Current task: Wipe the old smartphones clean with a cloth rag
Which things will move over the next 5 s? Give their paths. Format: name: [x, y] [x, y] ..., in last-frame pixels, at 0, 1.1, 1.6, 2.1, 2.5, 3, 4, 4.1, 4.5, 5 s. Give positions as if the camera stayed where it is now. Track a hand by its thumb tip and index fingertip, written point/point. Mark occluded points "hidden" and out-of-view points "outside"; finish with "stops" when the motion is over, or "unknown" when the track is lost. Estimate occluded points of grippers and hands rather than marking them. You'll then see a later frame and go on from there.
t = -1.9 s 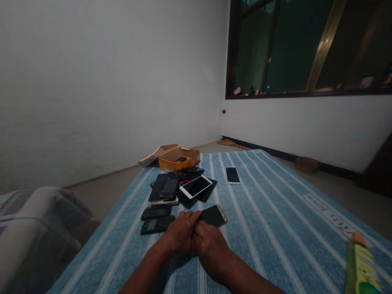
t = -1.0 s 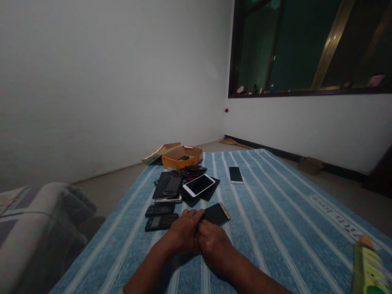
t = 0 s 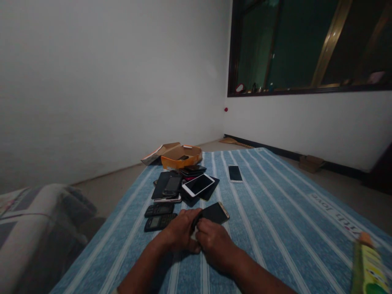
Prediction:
gold-trimmed black smartphone: [213, 215] [212, 214] [213, 215] [219, 212] [213, 219] [212, 220] [220, 212] stops
small white cloth rag: hidden [207, 226] [214, 220] [207, 225] [217, 215] [215, 216] [205, 227] stops
left hand: [196, 252]/[204, 215] [201, 238]/[202, 217] [208, 236]/[209, 217] [208, 237]/[209, 215] [204, 241]/[206, 217] [204, 242]/[201, 214] [205, 239]/[208, 221] stops
right hand: [195, 240]/[195, 242] [212, 227]/[209, 230] [220, 221]/[215, 223] [214, 231]/[207, 222] [220, 219]/[216, 220] [221, 220]/[212, 220] [208, 228]/[199, 205] [208, 227]/[200, 205] [209, 224]/[205, 223] [209, 224]/[205, 221]

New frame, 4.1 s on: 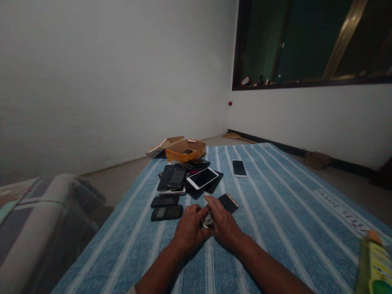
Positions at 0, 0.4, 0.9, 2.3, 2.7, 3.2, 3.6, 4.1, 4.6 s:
gold-trimmed black smartphone: [224, 205] [224, 202] [224, 202] [215, 214] [223, 204] [224, 204] [218, 212] [219, 208] [220, 209]
small white cloth rag: [208, 219] [209, 217] [209, 217] [218, 204] [206, 215] [206, 215] [222, 199] [217, 213] [218, 216]
left hand: [208, 230]/[211, 214] [210, 230]/[212, 215] [210, 230]/[212, 214] [209, 232]/[205, 205] stops
right hand: [212, 218]/[204, 198] [212, 215]/[209, 215] [212, 216]/[208, 213] [221, 206]/[218, 207] [212, 216]/[209, 218] [211, 214]/[208, 214] [227, 200]/[223, 201] [223, 217]/[219, 219] [222, 223]/[219, 222]

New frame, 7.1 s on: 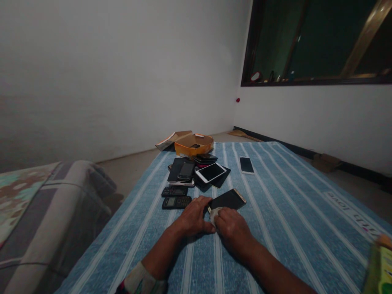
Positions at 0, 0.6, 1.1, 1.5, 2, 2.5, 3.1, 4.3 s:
small white cloth rag: [214, 216] [211, 216] [211, 212] [211, 210] [211, 207] [236, 203] [220, 214] [231, 209]
left hand: [213, 232]/[214, 202] [211, 231]/[215, 203] [211, 229]/[215, 202] [209, 222]/[213, 197] [216, 221]/[213, 197] [218, 228]/[212, 201] stops
right hand: [216, 220]/[216, 225] [213, 220]/[213, 227] [207, 211]/[205, 211] [207, 205]/[203, 204] [215, 204]/[213, 208] [243, 204]/[239, 208] [225, 219]/[224, 224] [236, 211]/[235, 215]

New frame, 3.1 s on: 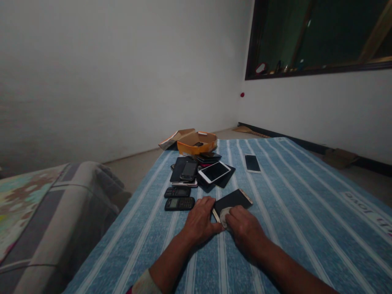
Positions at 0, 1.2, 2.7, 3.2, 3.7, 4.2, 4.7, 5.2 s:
small white cloth rag: [225, 216] [236, 210] [231, 212] [229, 212] [243, 205] [221, 217] [241, 204] [229, 212]
right hand: [230, 221]/[229, 226] [242, 212]/[240, 217] [238, 214]/[235, 218] [235, 215]/[233, 219] [248, 208]/[246, 209] [225, 222]/[224, 225] [245, 208]/[243, 209] [235, 215]/[233, 218]

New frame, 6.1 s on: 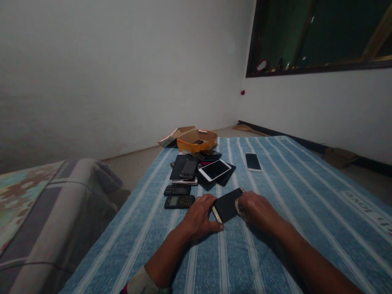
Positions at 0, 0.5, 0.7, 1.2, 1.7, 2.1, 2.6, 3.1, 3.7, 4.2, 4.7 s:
small white cloth rag: [238, 206] [225, 212] [238, 199] [219, 202] [233, 196] [215, 207] [218, 203] [228, 200] [222, 208] [222, 209] [234, 200]
left hand: [223, 229]/[220, 205] [224, 227]/[219, 206] [226, 226]/[218, 207] [223, 224]/[218, 206] [221, 224]/[217, 200] [216, 222]/[214, 201] [214, 225]/[211, 201] stops
right hand: [243, 208]/[240, 210] [231, 214]/[229, 217] [243, 201]/[240, 203] [223, 204]/[223, 206] [237, 197]/[234, 198] [217, 210]/[215, 212] [218, 206]/[218, 209] [234, 203]/[229, 205] [228, 211]/[224, 213] [228, 213]/[224, 215] [241, 204]/[234, 204]

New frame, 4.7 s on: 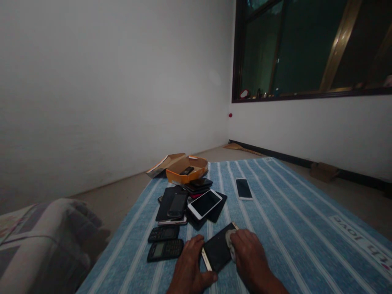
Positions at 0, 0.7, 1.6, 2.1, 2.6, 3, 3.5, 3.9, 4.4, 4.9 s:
gold-trimmed black smartphone: [221, 247] [220, 247] [217, 252] [225, 248] [236, 240] [217, 255] [226, 251] [238, 245] [227, 253] [220, 258]
small white cloth rag: [230, 240] [226, 237] [218, 245] [217, 249] [214, 256] [219, 250] [236, 241] [218, 256] [236, 242] [224, 255]
left hand: [207, 277]/[206, 242] [203, 263]/[207, 237] [205, 265]/[212, 240] [211, 265]/[217, 249] [209, 261]/[214, 249] [209, 261]/[214, 249] [210, 262]/[214, 251] [213, 261]/[218, 259] [211, 258]/[217, 255] [212, 257]/[217, 262]
right hand: [238, 245]/[231, 247] [236, 240]/[225, 235] [225, 248]/[216, 248] [225, 250]/[217, 252] [222, 259]/[214, 260] [229, 255]/[224, 259] [243, 240]/[238, 244] [225, 257]/[220, 263] [244, 240]/[238, 244] [232, 253]/[227, 258]

